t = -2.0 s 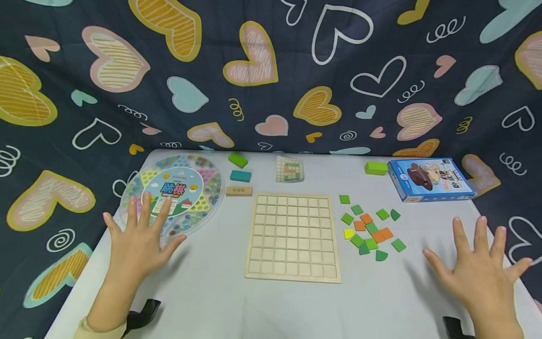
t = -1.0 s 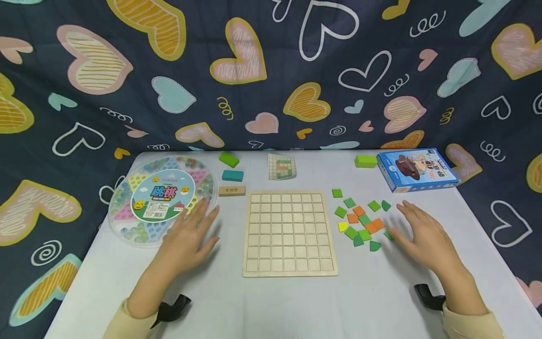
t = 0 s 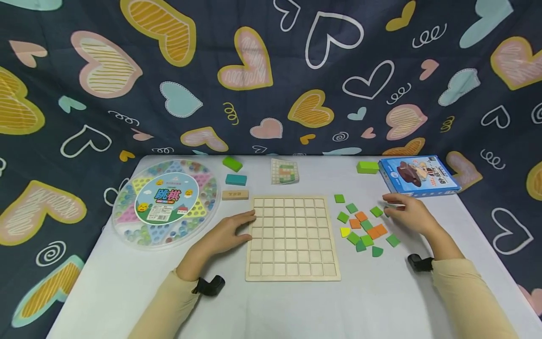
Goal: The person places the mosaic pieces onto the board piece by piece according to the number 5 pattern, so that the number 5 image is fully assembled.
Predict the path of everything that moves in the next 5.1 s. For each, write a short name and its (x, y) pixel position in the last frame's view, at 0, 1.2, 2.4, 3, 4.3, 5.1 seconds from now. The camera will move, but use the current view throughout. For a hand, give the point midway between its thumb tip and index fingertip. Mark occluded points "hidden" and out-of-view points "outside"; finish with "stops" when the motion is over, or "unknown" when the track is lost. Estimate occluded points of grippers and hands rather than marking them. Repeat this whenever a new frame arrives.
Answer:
dark green quarter-circle tile: hidden (388, 208) (321, 205) (286, 209) (279, 211) (279, 211)
right hand: (380, 203) (384, 208) (318, 206) (284, 208) (276, 212) (320, 197)

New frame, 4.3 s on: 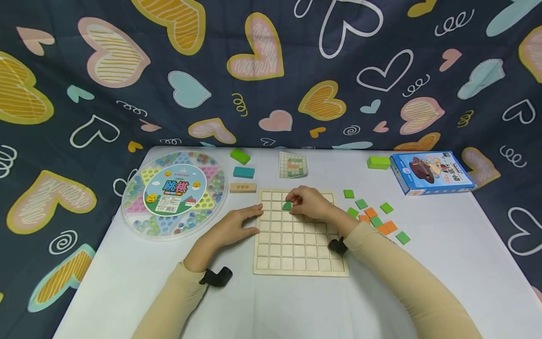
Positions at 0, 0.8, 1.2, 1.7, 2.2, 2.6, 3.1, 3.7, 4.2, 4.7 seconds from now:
orange square tile: (371, 213) (371, 213) (371, 213) (371, 213) (371, 213) (371, 213) (371, 212) (369, 205) (327, 207) (295, 205)
right hand: (284, 207) (329, 192) (344, 188) (347, 190) (357, 195) (366, 206) (370, 209) (368, 207) (326, 207) (294, 206)

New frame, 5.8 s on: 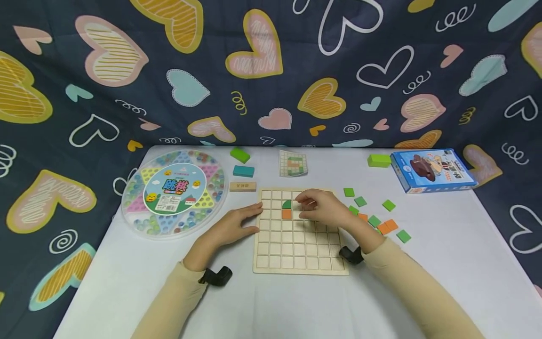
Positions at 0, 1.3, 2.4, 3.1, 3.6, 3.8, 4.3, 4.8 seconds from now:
orange square tile: (362, 218) (363, 218) (313, 212) (288, 225) stops
right hand: (294, 208) (359, 218) (310, 213) (284, 225) (286, 225) (290, 222) (340, 213) (388, 217)

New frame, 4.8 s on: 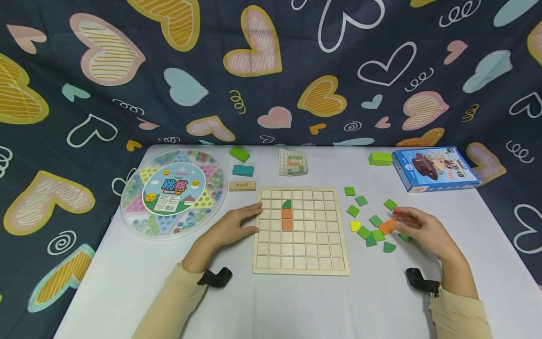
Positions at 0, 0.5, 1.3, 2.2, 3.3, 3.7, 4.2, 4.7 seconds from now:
orange square tile: (392, 224) (392, 224) (391, 221) (320, 221) (298, 225) stops
right hand: (389, 217) (389, 221) (388, 222) (317, 223) (295, 226) (324, 219) (383, 224) (382, 229)

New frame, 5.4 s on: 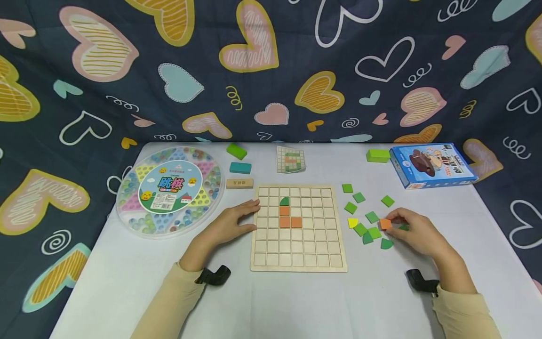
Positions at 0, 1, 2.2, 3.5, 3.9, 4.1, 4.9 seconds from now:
orange square tile: (385, 224) (311, 221) stops
lime green square tile: (347, 188) (347, 188) hidden (344, 187) (317, 189) (304, 194) (295, 201)
right hand: (382, 225) (308, 222) (332, 197) (341, 186) (315, 191) (302, 195) (292, 204)

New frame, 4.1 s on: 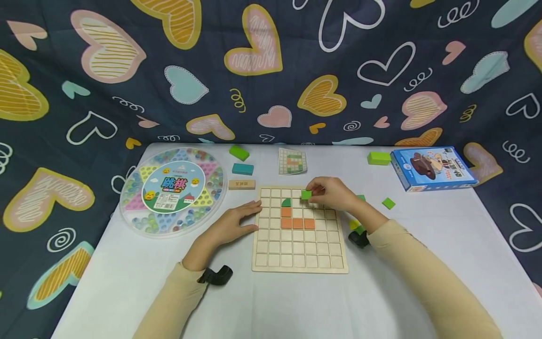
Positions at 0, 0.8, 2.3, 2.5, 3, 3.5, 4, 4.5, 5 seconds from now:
lime green square tile: (306, 195) (296, 203) stops
green square tile: (362, 198) (362, 198) (362, 198) (360, 199) (353, 196) (326, 199) (309, 202) stops
right hand: (304, 196) (294, 205) (358, 196) (359, 198) (351, 197) (324, 201) (307, 203) (304, 204) (317, 199)

